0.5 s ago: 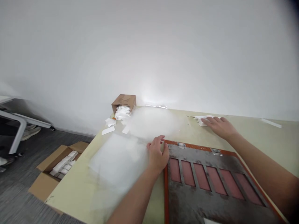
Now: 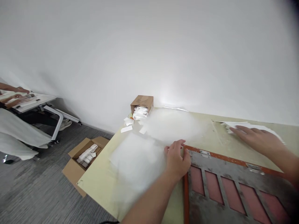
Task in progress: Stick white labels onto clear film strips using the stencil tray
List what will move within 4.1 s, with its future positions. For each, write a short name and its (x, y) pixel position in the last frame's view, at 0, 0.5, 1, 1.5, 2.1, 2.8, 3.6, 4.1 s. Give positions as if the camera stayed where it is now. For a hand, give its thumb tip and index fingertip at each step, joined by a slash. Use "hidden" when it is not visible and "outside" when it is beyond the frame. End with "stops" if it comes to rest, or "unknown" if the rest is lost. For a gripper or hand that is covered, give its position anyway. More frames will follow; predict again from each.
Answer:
small stack of white labels: (236, 128) (235, 128) (234, 138) (199, 152) (202, 152) (201, 151) (192, 144) (190, 145)
left hand: (184, 151)/(186, 142) (185, 152)/(187, 143) (189, 154)/(191, 147) (190, 154)/(189, 143) (195, 154)/(194, 149) (196, 153)/(194, 147) (191, 149)/(187, 141) (190, 147)/(185, 140)
right hand: (246, 136)/(231, 129) (244, 135)/(237, 129) (239, 140)/(244, 135) (204, 154)/(202, 146) (214, 157)/(210, 152) (216, 157)/(210, 155) (212, 164)/(208, 163) (205, 167)/(203, 166)

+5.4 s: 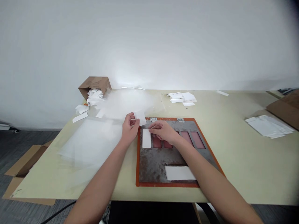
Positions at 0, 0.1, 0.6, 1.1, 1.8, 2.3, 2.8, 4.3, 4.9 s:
left hand: (139, 119)/(136, 114) (139, 119)/(136, 114) (139, 119)/(137, 114) (142, 121)/(139, 116) (143, 122)/(143, 118) stops
right hand: (149, 131)/(149, 130) (149, 131)/(149, 131) (149, 131)/(148, 130) (153, 124)/(150, 118) (155, 121)/(152, 119) (159, 129)/(159, 128) (158, 131)/(157, 131) stops

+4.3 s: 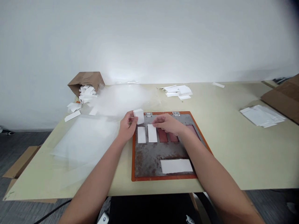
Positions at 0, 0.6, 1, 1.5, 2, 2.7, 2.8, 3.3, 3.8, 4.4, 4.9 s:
right hand: (152, 126)/(153, 126) (152, 126)/(153, 126) (154, 127)/(152, 124) (150, 133)/(149, 129) (149, 134)/(148, 129) (150, 134)/(151, 130) (151, 133)/(150, 130) (151, 118)/(147, 114) (150, 119)/(147, 116) (163, 122)/(163, 122) (164, 125)/(164, 124)

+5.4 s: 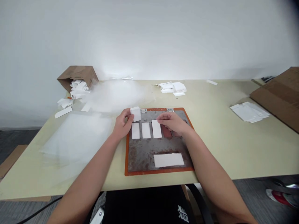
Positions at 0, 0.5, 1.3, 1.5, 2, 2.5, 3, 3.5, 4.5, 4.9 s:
small stack of white labels: (135, 114) (136, 114) (136, 114) (136, 114) (136, 114) (136, 114) (142, 116) (142, 114) (142, 116) (141, 116)
white rectangular label: hidden hidden hidden hidden hidden hidden hidden (145, 120) (168, 128) (168, 128)
left hand: (132, 115)/(134, 111) (133, 115)/(134, 111) (132, 115)/(134, 111) (132, 115)/(134, 111) (132, 115)/(134, 111) (133, 115)/(135, 111) (139, 118)/(140, 114) stops
right hand: (158, 122)/(158, 121) (157, 122)/(157, 122) (158, 121)/(158, 121) (158, 121)/(158, 122) (158, 121)/(158, 122) (158, 127)/(157, 124) (151, 121)/(144, 111) (152, 119)/(150, 119) (167, 121)/(167, 121) (167, 122)/(167, 121)

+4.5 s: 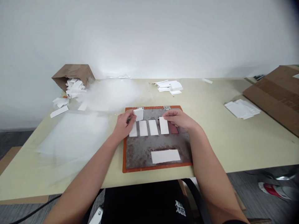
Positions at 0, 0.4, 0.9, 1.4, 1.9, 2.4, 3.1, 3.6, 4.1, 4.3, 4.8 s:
white rectangular label: hidden hidden hidden hidden hidden (144, 117) (176, 121) (174, 125) stops
right hand: (163, 119)/(164, 118) (163, 119)/(164, 119) (163, 120)/(164, 120) (162, 119)/(162, 119) (158, 116)/(155, 111) (151, 117)/(147, 114) (176, 115)/(176, 115) (174, 118)/(174, 118) stops

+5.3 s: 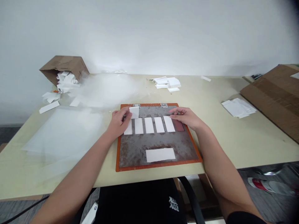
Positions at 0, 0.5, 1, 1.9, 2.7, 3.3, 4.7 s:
white rectangular label: hidden hidden hidden hidden hidden (171, 114) (179, 123)
right hand: (169, 117)/(169, 114) (166, 122)/(166, 118) (167, 124)/(167, 118) (172, 128)/(171, 122) (144, 121)/(139, 110) (175, 109)/(177, 109) (179, 116)/(179, 116)

